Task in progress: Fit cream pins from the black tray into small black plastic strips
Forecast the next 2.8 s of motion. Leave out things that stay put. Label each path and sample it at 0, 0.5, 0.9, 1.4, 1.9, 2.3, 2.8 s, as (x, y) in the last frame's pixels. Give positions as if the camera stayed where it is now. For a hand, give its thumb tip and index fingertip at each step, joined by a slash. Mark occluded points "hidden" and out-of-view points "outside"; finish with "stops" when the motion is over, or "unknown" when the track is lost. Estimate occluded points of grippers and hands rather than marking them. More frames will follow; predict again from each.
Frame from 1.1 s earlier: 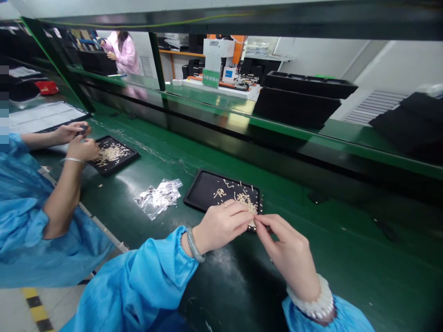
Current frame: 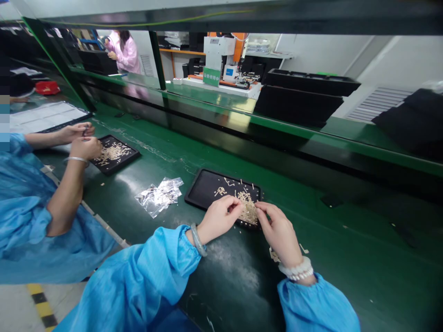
small black plastic strip: (255, 206) (258, 207) (256, 206) (250, 211) (252, 215) (256, 211) (255, 207)
small cream pin: hidden hidden (244, 206) (247, 210) (249, 215) hidden hidden
left hand: (242, 206)/(243, 211) (245, 208)/(245, 212) (244, 207)/(244, 213) (246, 209)/(248, 214) (247, 214)/(249, 217) (243, 206)/(244, 211) (244, 208)/(245, 213)
right hand: (259, 210)/(255, 207) (264, 209)/(257, 205) (259, 208)/(254, 207) (252, 215)/(248, 212) (253, 216)/(250, 217) (258, 211)/(256, 215) (257, 211)/(252, 210)

